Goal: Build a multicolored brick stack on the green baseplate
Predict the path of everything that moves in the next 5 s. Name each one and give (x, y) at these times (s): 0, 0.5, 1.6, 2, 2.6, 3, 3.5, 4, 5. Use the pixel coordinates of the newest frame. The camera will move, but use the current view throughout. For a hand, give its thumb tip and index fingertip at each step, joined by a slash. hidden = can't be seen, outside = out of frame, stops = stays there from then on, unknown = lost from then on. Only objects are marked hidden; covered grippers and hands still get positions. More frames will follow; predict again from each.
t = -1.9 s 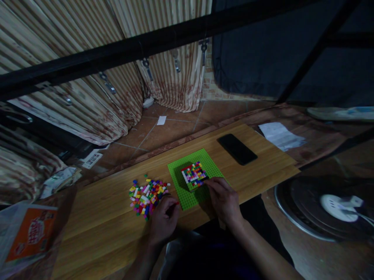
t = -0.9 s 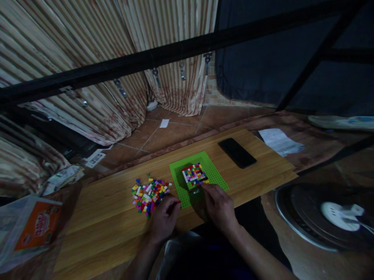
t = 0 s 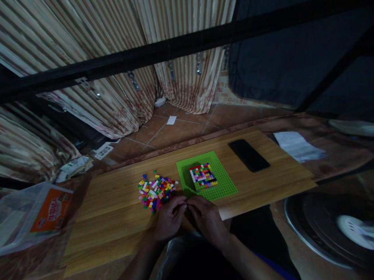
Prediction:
small white brick: (176, 183) (176, 183) (176, 183) (176, 183) (176, 183) (178, 184) (205, 199) (217, 190) (215, 181)
left hand: (184, 206)/(187, 201) (185, 206)/(187, 202) (185, 205)/(188, 200) (186, 205)/(188, 200) (175, 191)/(178, 186) (177, 185)/(181, 186) (204, 200)/(205, 196) (202, 198)/(203, 192) (194, 200)/(194, 188)
right hand: (190, 206)/(184, 207) (220, 190)/(215, 188) (215, 182)/(215, 178) (213, 182)/(214, 178) (220, 184)/(220, 181) (222, 189)/(221, 187) (208, 202)/(204, 199) (219, 191)/(216, 190) (218, 181)/(215, 181)

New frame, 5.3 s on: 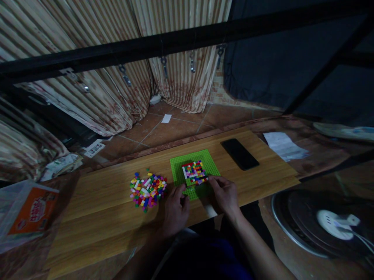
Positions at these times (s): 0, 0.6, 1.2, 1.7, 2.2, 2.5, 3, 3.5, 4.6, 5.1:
left hand: (186, 198)/(187, 187) (187, 198)/(188, 187) (186, 199)/(186, 183) (187, 201)/(188, 185) (187, 202)/(189, 186) (187, 204)/(189, 186) (185, 201)/(188, 187) (177, 182)/(176, 173) (182, 156)/(188, 154) (181, 155)/(189, 157)
right hand: (209, 177)/(207, 179) (209, 177)/(206, 180) (202, 166)/(200, 160) (173, 170)/(178, 162) (176, 170)/(183, 174) (177, 171)/(184, 174) (177, 166)/(182, 172) (207, 147)/(200, 151) (198, 151)/(194, 160) (215, 165)/(209, 163)

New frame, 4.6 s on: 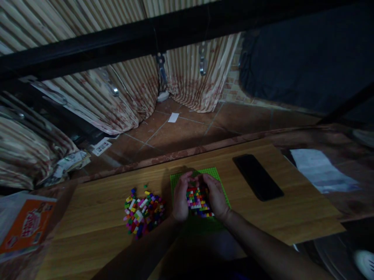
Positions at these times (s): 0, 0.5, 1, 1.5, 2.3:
multicolored brick stack: (198, 200) (199, 201) (209, 202) stops
left hand: (185, 179)/(192, 174) (183, 179)/(193, 178) (184, 203)/(192, 193) (193, 174)/(202, 170) (195, 176)/(202, 174)
right hand: (204, 175)/(199, 186) (226, 198)/(218, 190) (236, 172)/(216, 172) (221, 171)/(204, 176) (221, 171)/(210, 175)

